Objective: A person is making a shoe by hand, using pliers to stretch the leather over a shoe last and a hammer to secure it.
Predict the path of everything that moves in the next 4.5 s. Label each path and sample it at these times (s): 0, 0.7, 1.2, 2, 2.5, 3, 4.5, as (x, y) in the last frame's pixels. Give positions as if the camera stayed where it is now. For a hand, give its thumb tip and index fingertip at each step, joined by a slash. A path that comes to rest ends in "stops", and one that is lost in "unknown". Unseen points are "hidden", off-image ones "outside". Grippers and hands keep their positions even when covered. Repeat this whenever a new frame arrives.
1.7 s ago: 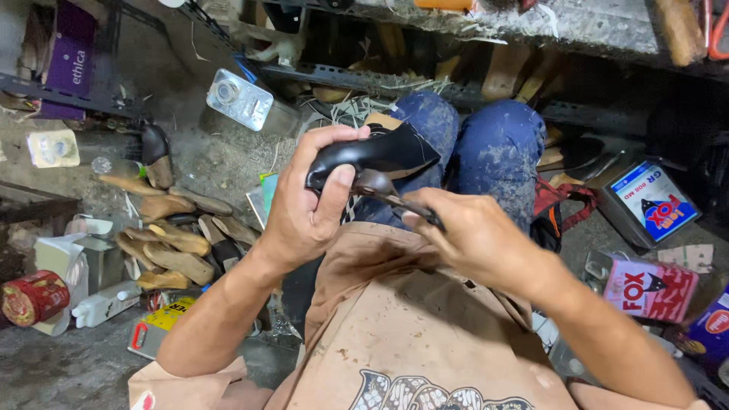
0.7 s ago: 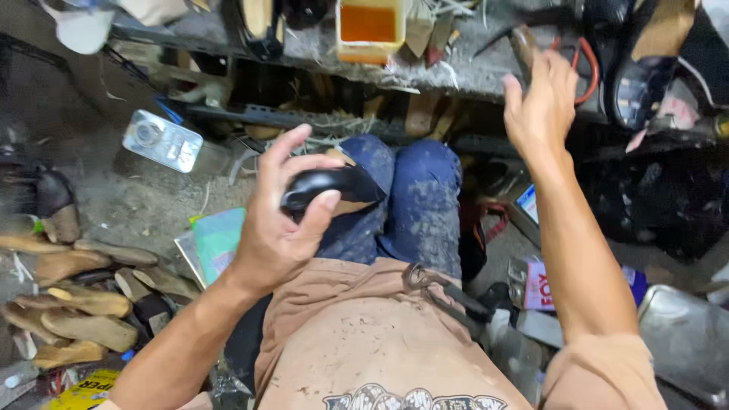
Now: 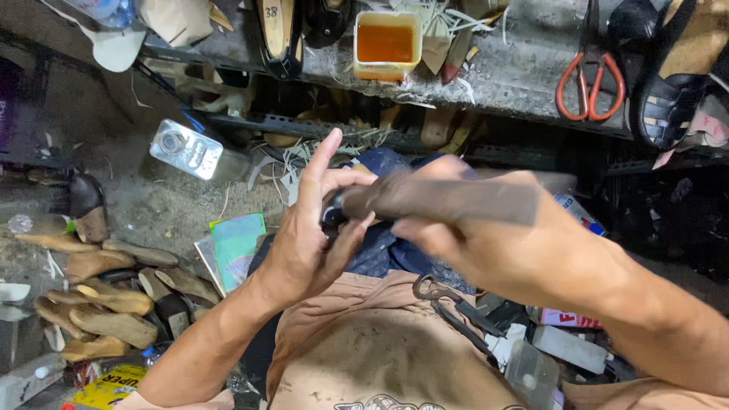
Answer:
black leather shoe on wooden last: (345, 205) (380, 215) (390, 219) (378, 218) (379, 215) (395, 224) (413, 230)
wooden-handled cobbler's hammer: (444, 203) (409, 219) (385, 230) (387, 230) (395, 225) (491, 205) (472, 235)
left hand: (364, 220)/(327, 141) (371, 214)/(346, 181) (383, 220)/(353, 181) (377, 219)/(347, 175) (377, 217)/(351, 170) (426, 183)/(438, 177) (418, 154)/(442, 157)
right hand: (421, 227)/(405, 195) (432, 245)/(425, 235) (400, 256)/(401, 245) (409, 257)/(409, 250) (418, 253)/(417, 252) (477, 227)/(465, 237) (455, 241)/(459, 228)

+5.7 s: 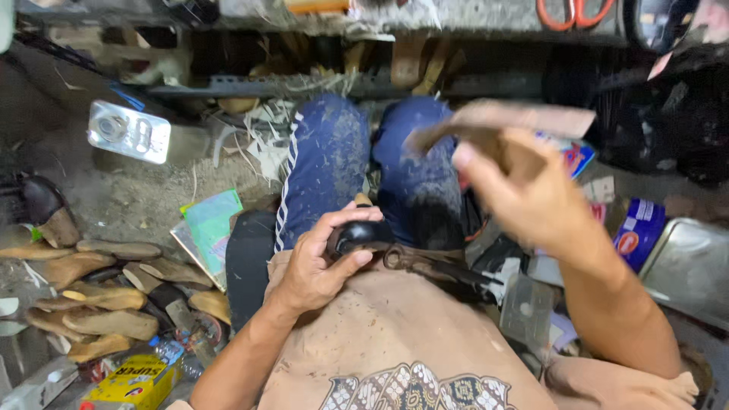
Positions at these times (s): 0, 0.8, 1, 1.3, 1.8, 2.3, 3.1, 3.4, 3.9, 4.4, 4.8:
black leather shoe on wooden last: (362, 233) (377, 177) (354, 174) (363, 192) (322, 156) (333, 171) (383, 182) (382, 177) (376, 179) (349, 146) (357, 140)
metal lasting pliers: (433, 265) (433, 265) (433, 265) (433, 265) (460, 253) (458, 241) (477, 187) (471, 140) (444, 212) (409, 223) (407, 183)
wooden-handled cobbler's hammer: (496, 134) outside stops
left hand: (370, 259)/(370, 221) (274, 196)/(294, 113) (352, 197)/(359, 157) (355, 221)/(367, 171) (274, 150)/(349, 121) (284, 150)/(348, 132) (370, 177)/(344, 165) (394, 156)/(374, 149) (369, 164)/(361, 146) (369, 168)/(355, 107) (369, 175)/(360, 109)
right hand: (459, 145)/(438, 137) (442, 221)/(419, 178) (406, 270)/(397, 224) (459, 234)/(455, 224) (475, 250)/(452, 246) (471, 235)/(431, 242) (450, 219)/(448, 190) (436, 183)/(437, 163) (432, 239)/(431, 245) (424, 258)/(402, 236) (431, 210)/(418, 222)

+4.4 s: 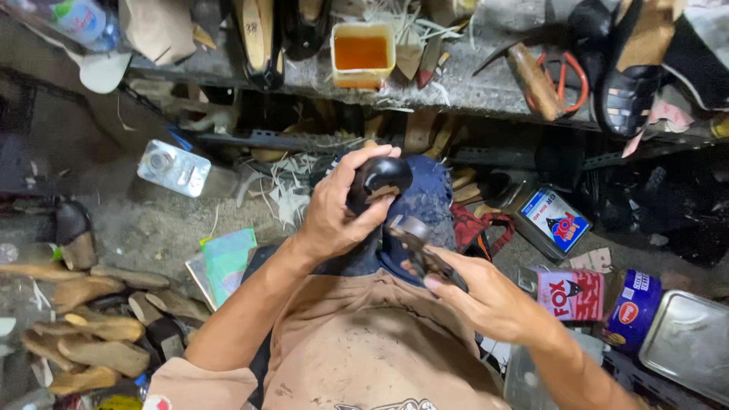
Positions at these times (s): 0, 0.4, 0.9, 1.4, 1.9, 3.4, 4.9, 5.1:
black leather shoe on wooden last: (378, 184) (384, 181) (395, 190) (394, 192) (421, 220) (399, 187) (402, 185) (396, 179)
metal lasting pliers: (421, 253) (436, 208) (456, 225) (426, 236) (473, 280) (428, 230) (421, 223) (421, 217)
left hand: (392, 203)/(387, 155) (391, 211)/(389, 158) (406, 215)/(403, 169) (404, 219)/(404, 175) (418, 245)/(438, 224) (406, 208)/(408, 168) (404, 213)/(413, 172) (403, 210)/(408, 164)
right hand: (432, 286)/(414, 268) (441, 240)/(428, 252) (451, 277)/(431, 296) (427, 285)/(407, 270) (475, 338)/(467, 368) (438, 294)/(412, 266) (436, 284)/(428, 291) (432, 274)/(429, 285)

